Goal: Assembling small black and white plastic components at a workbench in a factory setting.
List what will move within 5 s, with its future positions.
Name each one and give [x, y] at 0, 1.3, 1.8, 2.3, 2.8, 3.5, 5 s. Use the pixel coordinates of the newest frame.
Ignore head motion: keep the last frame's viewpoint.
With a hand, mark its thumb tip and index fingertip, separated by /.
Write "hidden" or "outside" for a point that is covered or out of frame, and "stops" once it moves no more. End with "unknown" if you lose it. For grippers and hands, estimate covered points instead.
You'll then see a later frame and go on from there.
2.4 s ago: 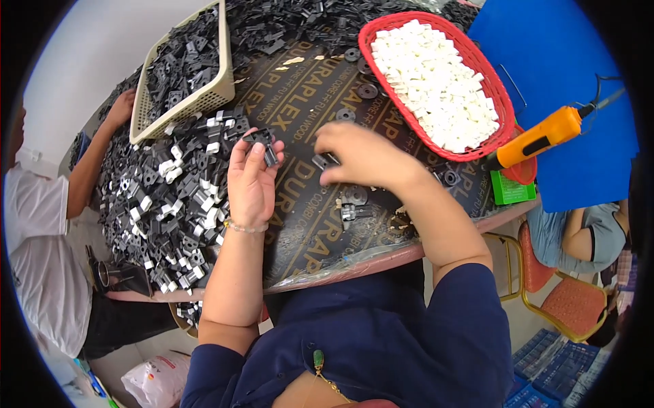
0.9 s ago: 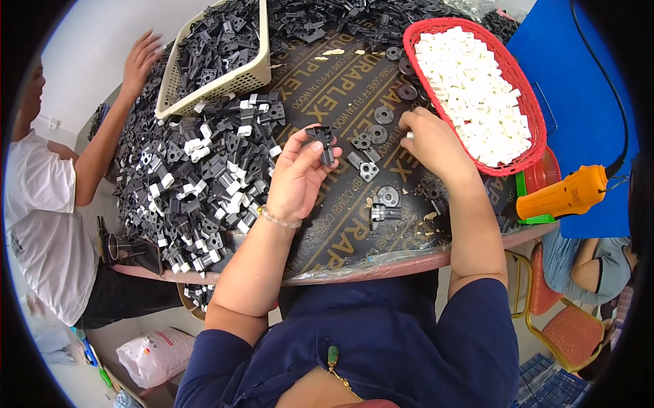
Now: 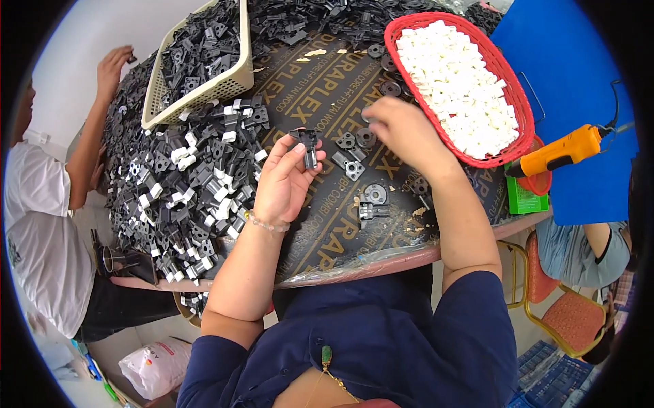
black plastic bracket: [307, 146] [305, 145] [295, 141] [315, 148] [326, 148] [326, 149] [296, 147]
black plastic bracket with holes: [349, 165] [344, 152] [326, 145] [335, 144] [335, 142] [329, 145] [293, 147]
small white plastic cap: hidden hidden hidden hidden hidden [448, 107] [324, 149]
left hand: [301, 146]/[302, 136] [298, 146]/[298, 133] [287, 141]/[288, 132] [308, 150]/[309, 135] [324, 161]/[327, 139] [323, 162]/[317, 150] [312, 153]/[289, 128]
right hand: [380, 129]/[374, 118] [347, 166]/[336, 135] [350, 153]/[328, 141] [339, 144]/[338, 127] [335, 149]/[333, 124] [448, 104]/[452, 97] [326, 157]/[322, 143]

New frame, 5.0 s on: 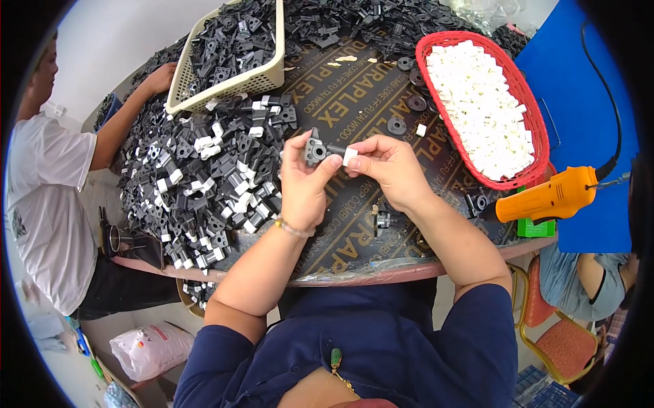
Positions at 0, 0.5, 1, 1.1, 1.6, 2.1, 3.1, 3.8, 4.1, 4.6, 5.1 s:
black plastic bracket: [323, 151] [286, 112] hidden hidden hidden hidden hidden hidden hidden hidden hidden
black plastic bracket with holes: [320, 151] [286, 110] hidden hidden hidden hidden hidden hidden hidden hidden hidden
small white plastic cap: [349, 156] [289, 130] hidden hidden hidden hidden hidden hidden hidden hidden hidden
black plastic bracket: hidden hidden hidden hidden hidden [356, 106] [332, 160] [334, 151] stops
black plastic bracket with holes: hidden hidden hidden hidden hidden hidden [410, 153] [418, 149] [418, 149] [418, 149] [395, 147]
left hand: [338, 158]/[318, 132] [304, 140]/[343, 143] [310, 147]/[326, 146] [317, 145]/[332, 146] [318, 147]/[332, 147] [318, 142]/[330, 136] [326, 152]/[334, 141] [327, 149]/[331, 132] [329, 149]/[333, 134] [327, 148]/[330, 134] [326, 148]/[327, 139]
right hand: [351, 164]/[347, 150] [280, 148]/[279, 100] [288, 64]/[295, 65] [366, 69]/[370, 70] [381, 61]/[384, 50] [367, 112]/[359, 106] [429, 169]/[420, 150] [483, 139]/[482, 135] [483, 129]/[481, 124] [430, 170]/[428, 164] [405, 156]/[420, 137]

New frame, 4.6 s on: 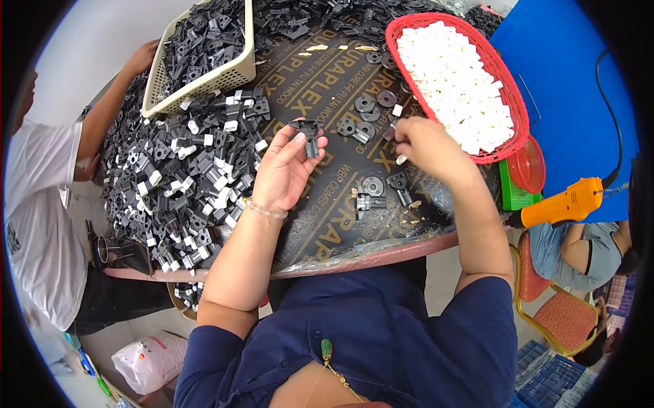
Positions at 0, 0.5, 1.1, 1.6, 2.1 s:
black plastic bracket: [309, 137] [307, 136] [315, 137] [322, 138] [327, 146]
black plastic bracket with holes: [391, 131] [369, 130] [335, 129] [331, 134] [332, 141]
left hand: [300, 136]/[303, 122] [299, 135]/[300, 127] [306, 139]/[308, 126] [324, 150]/[327, 130] [324, 157]/[327, 147]
right hand: [407, 150]/[405, 143] [381, 137]/[394, 118] [340, 136]/[338, 110] [332, 146]/[329, 120] [335, 143]/[336, 138]

